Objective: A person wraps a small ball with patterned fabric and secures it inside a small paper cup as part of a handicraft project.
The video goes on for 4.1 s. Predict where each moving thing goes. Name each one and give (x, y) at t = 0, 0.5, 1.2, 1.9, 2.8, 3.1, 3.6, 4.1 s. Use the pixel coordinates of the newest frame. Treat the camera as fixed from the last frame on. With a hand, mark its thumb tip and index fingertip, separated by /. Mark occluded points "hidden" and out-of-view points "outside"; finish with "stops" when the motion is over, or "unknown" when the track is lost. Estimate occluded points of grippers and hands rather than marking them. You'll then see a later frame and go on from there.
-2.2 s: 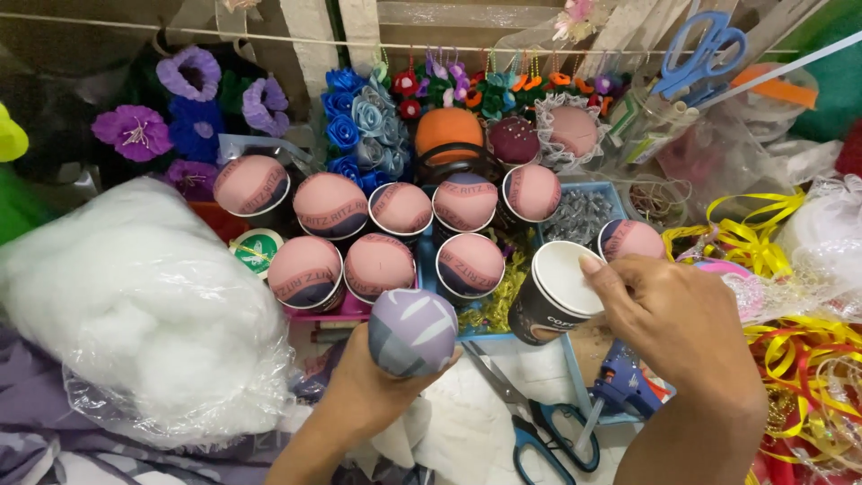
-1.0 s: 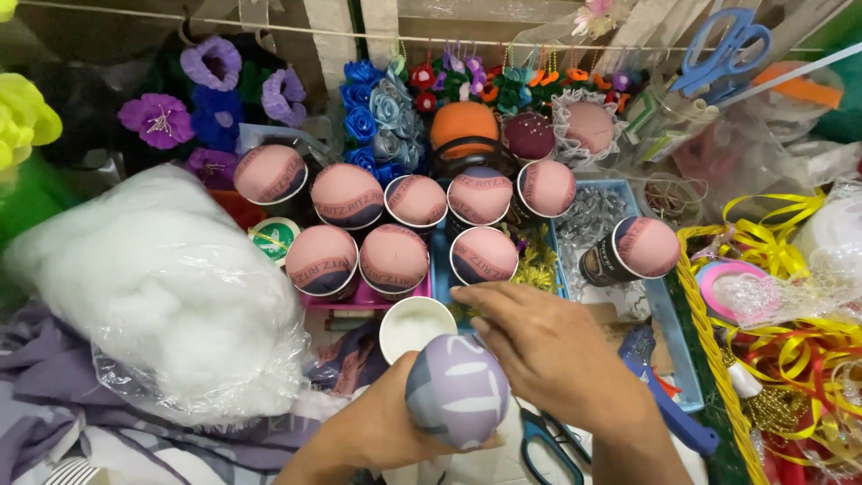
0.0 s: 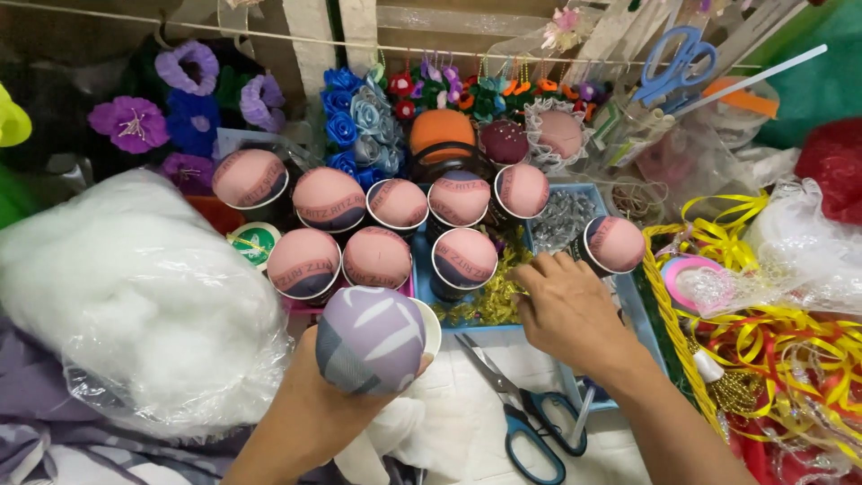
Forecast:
ball wrapped in purple patterned fabric: (370, 339) (363, 338) (354, 331) (333, 318) (331, 324) (329, 325) (335, 327) (338, 328)
small gold tinsel flower: hidden hidden hidden (507, 155) (514, 215) (511, 211) (508, 220) (506, 218)
left hand: (422, 364)/(407, 344) (421, 364)/(403, 343) (404, 355)/(386, 344) (394, 339)/(371, 318) (396, 346)/(372, 311) (394, 348)/(373, 316) (401, 351)/(366, 295) (404, 350)/(369, 297)
right hand: (519, 294)/(515, 277) (530, 285)/(523, 269) (564, 255)/(558, 253) (531, 158)/(534, 162) (540, 218)/(539, 219) (538, 218)/(537, 222) (524, 238)/(523, 234) (521, 228)/(523, 229)

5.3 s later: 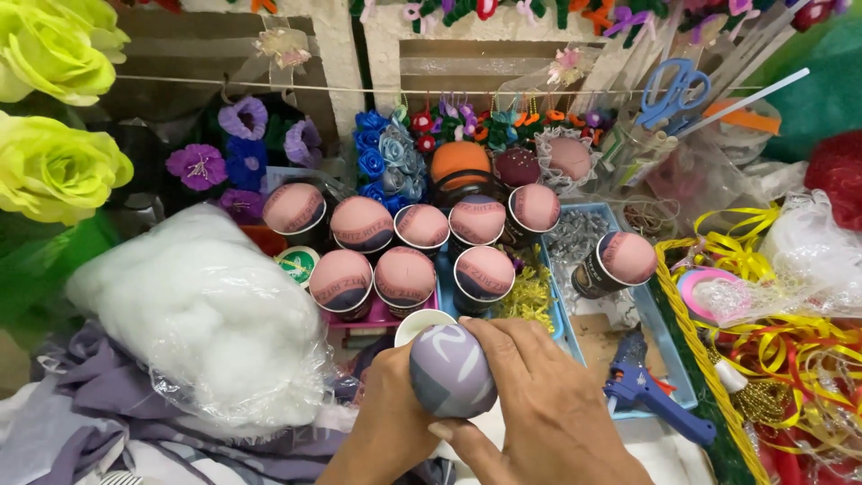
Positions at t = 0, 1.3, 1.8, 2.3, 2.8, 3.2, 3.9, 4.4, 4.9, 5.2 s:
ball wrapped in purple patterned fabric: (453, 370) (450, 364) (441, 352) (422, 337) (362, 318) (367, 322) (380, 317) (379, 312) (379, 317) (387, 322)
left hand: (455, 388)/(444, 378) (451, 386)/(432, 386) (463, 387)/(440, 385) (467, 358)/(448, 343) (417, 325)/(440, 317) (426, 335)/(435, 314) (424, 320)/(458, 313) (415, 307)/(454, 318) (420, 315)/(437, 333) (436, 324)/(459, 299)
right hand: (438, 423)/(463, 325) (454, 393)/(435, 322) (465, 381)/(447, 307) (462, 352)/(451, 304) (423, 376)/(414, 358) (429, 376)/(419, 377) (425, 359)/(420, 355) (443, 329)/(447, 341) (428, 348)/(424, 343) (432, 356)/(440, 364)

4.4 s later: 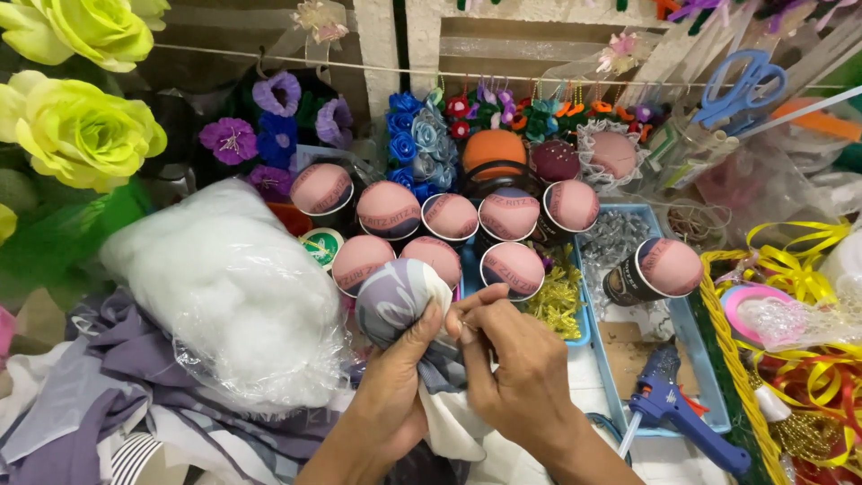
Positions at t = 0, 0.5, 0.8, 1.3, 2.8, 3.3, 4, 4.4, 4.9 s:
ball wrapped in purple patterned fabric: (403, 304) (403, 310) (410, 315) (398, 306) (374, 305) (448, 349) (500, 392) (534, 350) (504, 339)
left hand: (441, 303)/(481, 317) (445, 311)/(462, 332) (461, 322)/(485, 297) (447, 313)/(455, 299) (432, 306)/(430, 347) (494, 383)/(477, 364) (498, 459)/(481, 369) (488, 388)/(510, 386) (496, 367)/(488, 401)
right hand: (468, 328)/(471, 341) (450, 346)/(447, 340) (453, 353)/(461, 362) (461, 338)/(472, 348) (461, 363)/(451, 364) (469, 407)/(467, 291) (527, 469)/(453, 416) (540, 416)/(472, 380) (487, 402)/(440, 320)

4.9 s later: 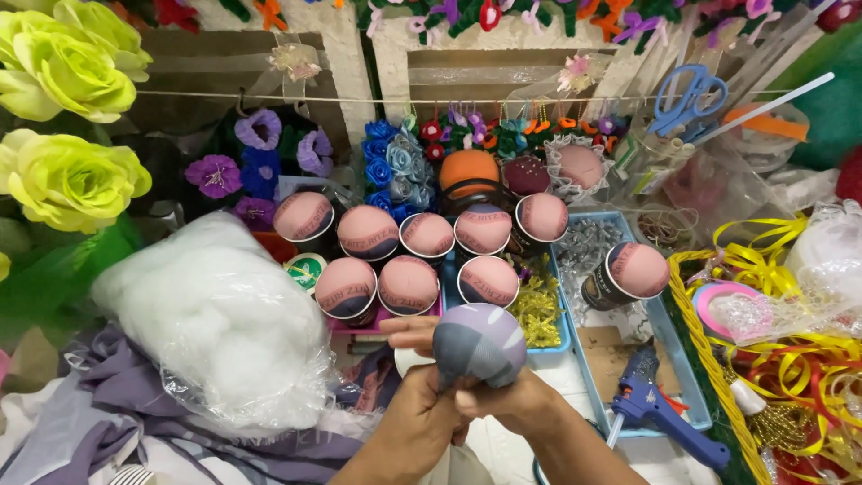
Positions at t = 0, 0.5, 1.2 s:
left hand: (472, 374)/(468, 408) (481, 380)/(471, 402) (517, 446)/(465, 319)
right hand: (459, 406)/(418, 332) (465, 381)/(458, 380) (480, 360)/(489, 351)

